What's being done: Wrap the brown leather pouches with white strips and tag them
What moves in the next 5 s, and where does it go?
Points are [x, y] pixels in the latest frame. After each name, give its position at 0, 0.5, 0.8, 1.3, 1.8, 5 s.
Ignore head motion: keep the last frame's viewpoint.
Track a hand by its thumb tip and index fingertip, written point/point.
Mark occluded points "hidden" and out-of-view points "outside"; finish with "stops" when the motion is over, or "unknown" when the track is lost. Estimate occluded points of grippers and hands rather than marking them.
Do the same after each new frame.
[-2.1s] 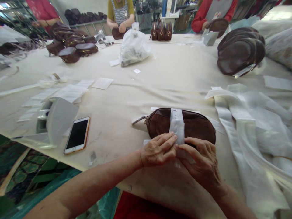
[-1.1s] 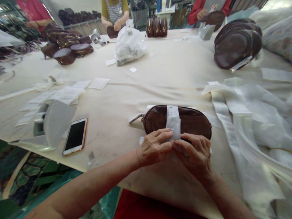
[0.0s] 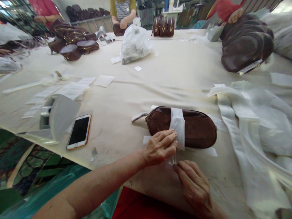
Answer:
white wrapping strip: [177, 128] [177, 128] [177, 123] [177, 122] [177, 121] [178, 125]
left hand: [175, 149]/[178, 146] [176, 148]/[177, 145] [171, 149]/[174, 148] [175, 148]/[175, 148] [174, 142]/[177, 140] [172, 151]/[182, 146]
right hand: [184, 173]/[172, 170] [186, 161]/[175, 159] [185, 145]/[176, 144] [182, 140]/[177, 140] [181, 139]/[178, 138] unknown

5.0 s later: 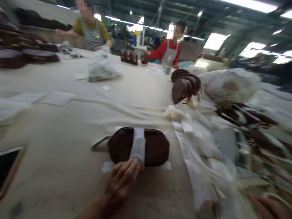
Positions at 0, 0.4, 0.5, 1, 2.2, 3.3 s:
brown leather pouch: [139, 147] [139, 148] [137, 145] [133, 146] [137, 148] [136, 148]
left hand: [131, 177]/[141, 168] [133, 179]/[140, 167] [134, 178]/[140, 167] [133, 178]/[139, 167] [132, 182]/[137, 174] [131, 176]/[139, 175]

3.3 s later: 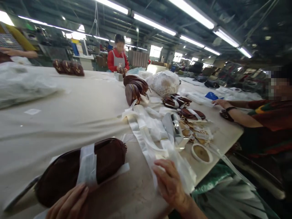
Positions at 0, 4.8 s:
brown leather pouch: [82, 169] [75, 171]
white wrapping strip: [87, 165] [1, 216]
left hand: [83, 205]/[88, 197] [40, 189]/[40, 191]

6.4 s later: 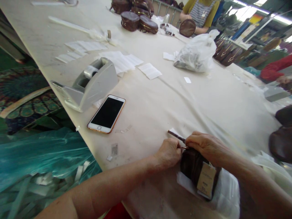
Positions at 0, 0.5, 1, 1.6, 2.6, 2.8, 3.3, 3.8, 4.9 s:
brown leather pouch: [205, 172] [205, 173] [203, 174] [203, 175] [204, 175] [205, 175] [205, 176] [204, 175] [209, 183]
brown paper hang tag with string: [206, 179] [206, 179] [206, 179] [204, 177] [204, 176] [204, 176] [205, 176] [204, 175] [194, 163]
left hand: [179, 151]/[181, 154] [175, 145]/[178, 145] [178, 152]/[181, 155] [175, 139]/[175, 139] [182, 143]/[184, 145] [180, 143]/[184, 145] [178, 143]/[183, 144] [183, 145]/[184, 144] [180, 137]/[177, 134]
right hand: [188, 142]/[186, 149] [188, 142]/[184, 146] [187, 143]/[183, 146] [183, 145]/[182, 148] [187, 145]/[183, 148] [187, 145]/[183, 147] [185, 146]/[181, 147] [186, 144]/[184, 148] [190, 159]/[189, 151]

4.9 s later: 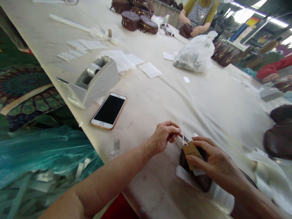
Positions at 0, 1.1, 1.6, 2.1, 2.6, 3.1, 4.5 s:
brown paper hang tag with string: [193, 157] [205, 157] [211, 145] [201, 141] [200, 136] [195, 135] [178, 134]
left hand: [180, 132]/[178, 130] [184, 131]/[179, 132] [184, 135]/[180, 133] [181, 142]/[185, 137] [184, 129]/[178, 131] [188, 128]/[184, 131] [177, 126]/[175, 124]
right hand: [189, 153]/[188, 146] [201, 150]/[199, 146] [220, 141]/[210, 140] [206, 144]/[200, 135] [202, 138]/[200, 140] [196, 137]/[199, 144] [198, 132]/[197, 128]

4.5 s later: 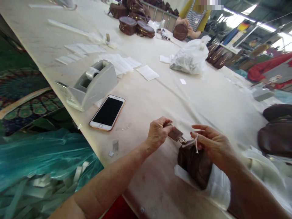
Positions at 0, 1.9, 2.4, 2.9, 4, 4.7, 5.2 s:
brown leather pouch: [276, 139] [276, 139] [275, 140] [265, 139] [193, 169] [195, 163] [187, 158]
right hand: [194, 131]/[193, 128] outside outside outside outside/[268, 208] [267, 190]/[269, 186] outside/[259, 186]

